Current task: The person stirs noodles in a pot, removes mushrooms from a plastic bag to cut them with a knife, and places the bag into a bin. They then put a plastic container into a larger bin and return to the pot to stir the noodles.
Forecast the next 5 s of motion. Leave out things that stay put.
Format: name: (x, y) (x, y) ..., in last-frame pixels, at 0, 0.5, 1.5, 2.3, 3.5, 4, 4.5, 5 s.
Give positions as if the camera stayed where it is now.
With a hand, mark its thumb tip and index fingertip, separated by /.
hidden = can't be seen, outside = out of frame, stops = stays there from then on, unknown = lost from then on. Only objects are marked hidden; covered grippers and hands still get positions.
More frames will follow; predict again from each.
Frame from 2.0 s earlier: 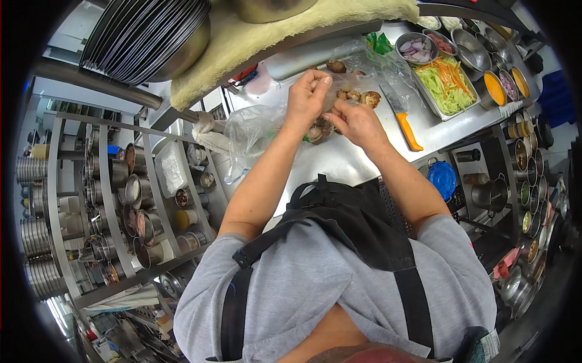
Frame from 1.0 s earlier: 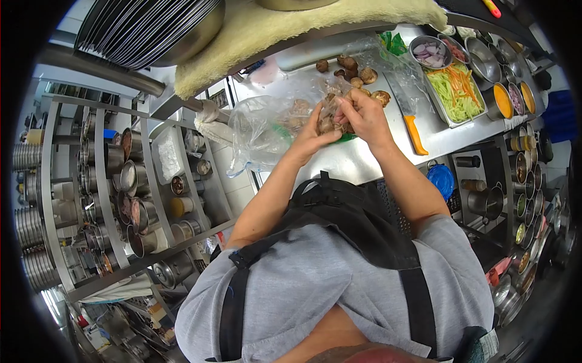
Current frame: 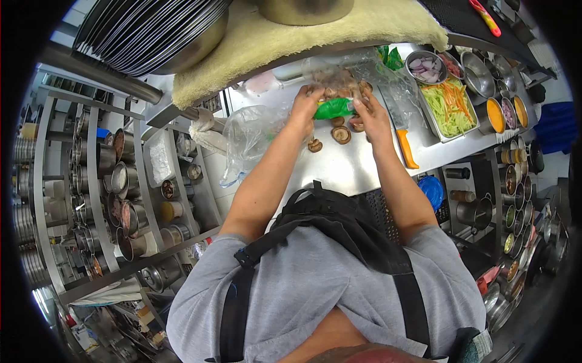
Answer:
clear mushroom packet with green label: (335, 96) (333, 87) (313, 89) (315, 88) (335, 79) (438, 66) (393, 93) (396, 95)
left hand: (323, 85)/(322, 84) (324, 79)/(317, 73) (313, 85)/(304, 77) (295, 74)/(294, 68) (306, 67)/(308, 59) (270, 116)/(269, 105) (241, 146)/(240, 136) (250, 160)/(251, 153)
right hand: (353, 101)/(360, 91) (359, 91)/(359, 86) (324, 81)/(322, 76) (339, 75)/(339, 72) (350, 72)/(354, 63) (449, 72)/(451, 74) (407, 106)/(405, 94) (391, 129)/(396, 112)

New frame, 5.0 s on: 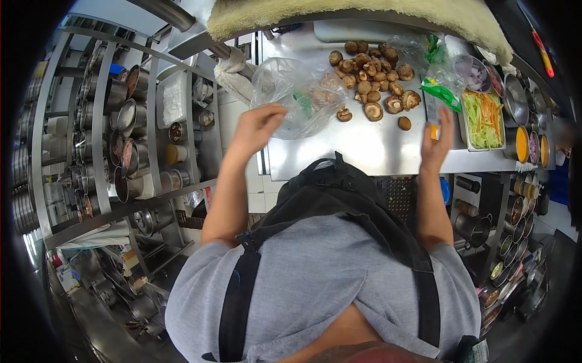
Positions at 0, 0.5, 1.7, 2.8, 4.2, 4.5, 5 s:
clear mushroom packet with green label: hidden hidden (310, 119) (299, 124) (251, 121) (295, 106) (321, 97)
large clear plastic bag: (296, 97) (304, 84) (311, 123) (293, 127) (291, 132) (304, 137) (304, 137)
left hand: (278, 113)/(279, 107) (324, 76)/(336, 54) (286, 99)/(288, 106) (312, 131)/(306, 121) (225, 115)/(238, 99) (271, 106)/(276, 80) (298, 97)/(295, 72)
right hand: (430, 121)/(440, 106) (327, 112)/(320, 99) (343, 124)/(343, 112) (317, 159)/(319, 146) (342, 134)/(322, 115) (347, 113)/(348, 90) (360, 106)/(354, 106)

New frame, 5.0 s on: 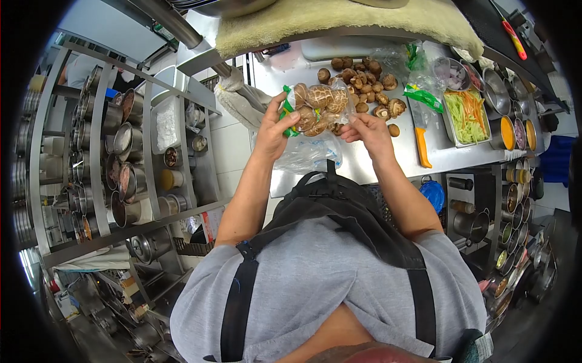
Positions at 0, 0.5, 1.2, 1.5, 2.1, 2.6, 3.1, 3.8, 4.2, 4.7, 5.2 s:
knife with orange handle: (419, 128) (419, 128) (420, 126) (420, 133) (357, 123) (358, 116) (348, 104) (365, 94) (418, 157) (416, 136) (414, 130)
clear mushroom packet with green label: (316, 109) (332, 123) (308, 97) (304, 98) (305, 97) (303, 97) (308, 96) (316, 94) (307, 91) (338, 106) (343, 109)
left hand: (295, 111)/(290, 89) (319, 108)/(322, 82) (307, 73)/(308, 69) (301, 74)/(298, 72) (302, 67)/(298, 64) (303, 67)/(298, 63) (322, 74)/(319, 71) (301, 66)/(298, 63) (296, 59)/(294, 56) (325, 72)/(324, 71) (340, 71)/(340, 72)
right hand: (351, 116)/(346, 117) (336, 105)/(332, 100) (420, 141)/(425, 123) (422, 160)/(424, 144) (385, 159)/(380, 140) (388, 147)/(380, 131) (367, 129)/(363, 115) (385, 120)/(382, 105) (419, 185)/(424, 174) (417, 155)/(420, 145) (335, 105)/(338, 98)

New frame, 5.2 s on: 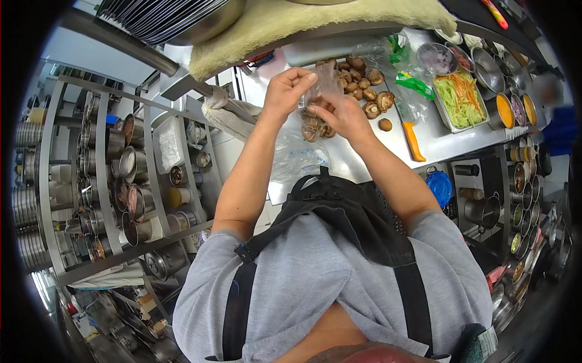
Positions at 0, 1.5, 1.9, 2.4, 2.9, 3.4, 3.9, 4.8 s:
clear mushroom packet with green label: (318, 111) (308, 123) (308, 125) (303, 114) (307, 110) (306, 104) (309, 99) (311, 94)
left hand: (314, 74)/(315, 75) (297, 113)/(300, 112) (296, 111)/(296, 113) (289, 104)/(289, 103) (297, 113)/(290, 106) (295, 103)/(290, 97) (288, 94)/(285, 87) (283, 84)/(282, 81)
right hand: (314, 108)/(317, 101) (308, 129)/(314, 115) (317, 119)/(327, 114) (321, 123)/(318, 111) (321, 109)/(324, 101) (332, 100)/(330, 93) (336, 90)/(334, 88) (342, 82)/(341, 80)

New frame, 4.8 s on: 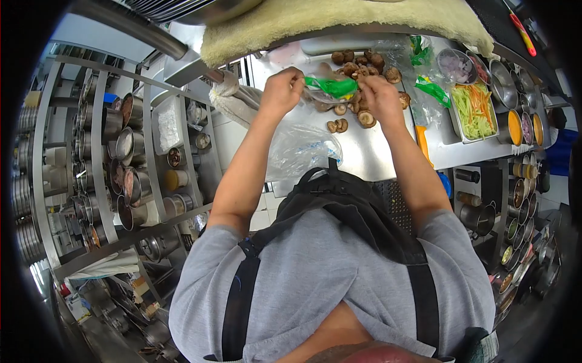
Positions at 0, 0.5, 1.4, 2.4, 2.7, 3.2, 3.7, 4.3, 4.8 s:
clear mushroom packet with green label: (433, 92) (433, 92) (433, 92) (433, 92) (433, 92) (433, 92) (413, 71) (359, 79) (372, 151)
clear mushroom packet with green label: (330, 89) (335, 84) (338, 77) (355, 109) (327, 109) (405, 53) (401, 66) (364, 83) (385, 133)
empty clear packet with green label: (417, 51) (417, 51) (417, 51) (417, 51) (417, 51) (417, 51) (417, 51) (417, 51) (440, 59)
left hand: (301, 75)/(299, 71) (299, 70)/(297, 65) (299, 60)/(297, 55) (350, 113)/(345, 84) (319, 106)/(322, 87) (422, 38)/(407, 21) (429, 51)/(421, 43) (361, 44)/(357, 31) (383, 129)/(385, 104)
right hand: (364, 80)/(364, 78) (376, 75)/(374, 71) (379, 66)/(377, 62) (354, 128)/(354, 117) (419, 120)/(432, 111) (446, 120)/(454, 123) (432, 73)/(435, 73) (442, 91)/(444, 75) (431, 56)/(430, 56)

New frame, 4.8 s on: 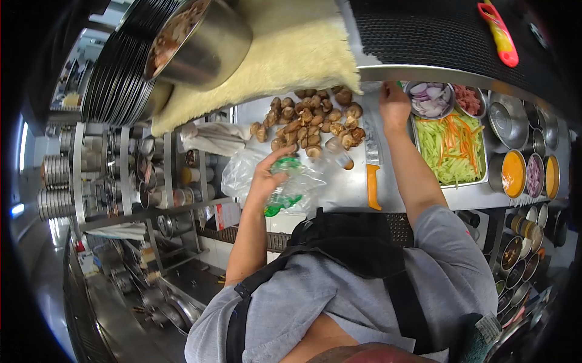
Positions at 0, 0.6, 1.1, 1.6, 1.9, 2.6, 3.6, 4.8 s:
knife with orange handle: (372, 166) (372, 166) (372, 160) (346, 181) (251, 208) (212, 141) (222, 92) hidden
clear mushroom packet with green label: (287, 189) (294, 189) (202, 226) (254, 267) (236, 257) (237, 267) (192, 161) (207, 72)
clear mushroom packet with green label: (285, 177) (286, 187) (192, 223) (250, 268) (230, 257) (232, 266) (189, 160) (202, 69)
empty clear packet with green label: (398, 89) (304, 145) (184, 211) (247, 265) (226, 255) (229, 264) (190, 155) (201, 66)
large clear plastic bag: (244, 174) (244, 174) (244, 174) (244, 174) (244, 174) (244, 174) (234, 229) hidden
left hand: (285, 173)/(291, 150) (300, 179)/(293, 138) (188, 221)/(180, 212) (242, 263)/(237, 257) (223, 253)/(219, 248) (226, 260)/(224, 259) (190, 153)/(192, 147) (199, 63)/(200, 63)
right hand: (385, 87)/(385, 87) (315, 167)/(314, 161) (370, 189)/(378, 168) (344, 226)/(350, 206) (269, 244)/(265, 224) (197, 164)/(205, 148) (243, 193)/(256, 196) (219, 92)/(225, 88)

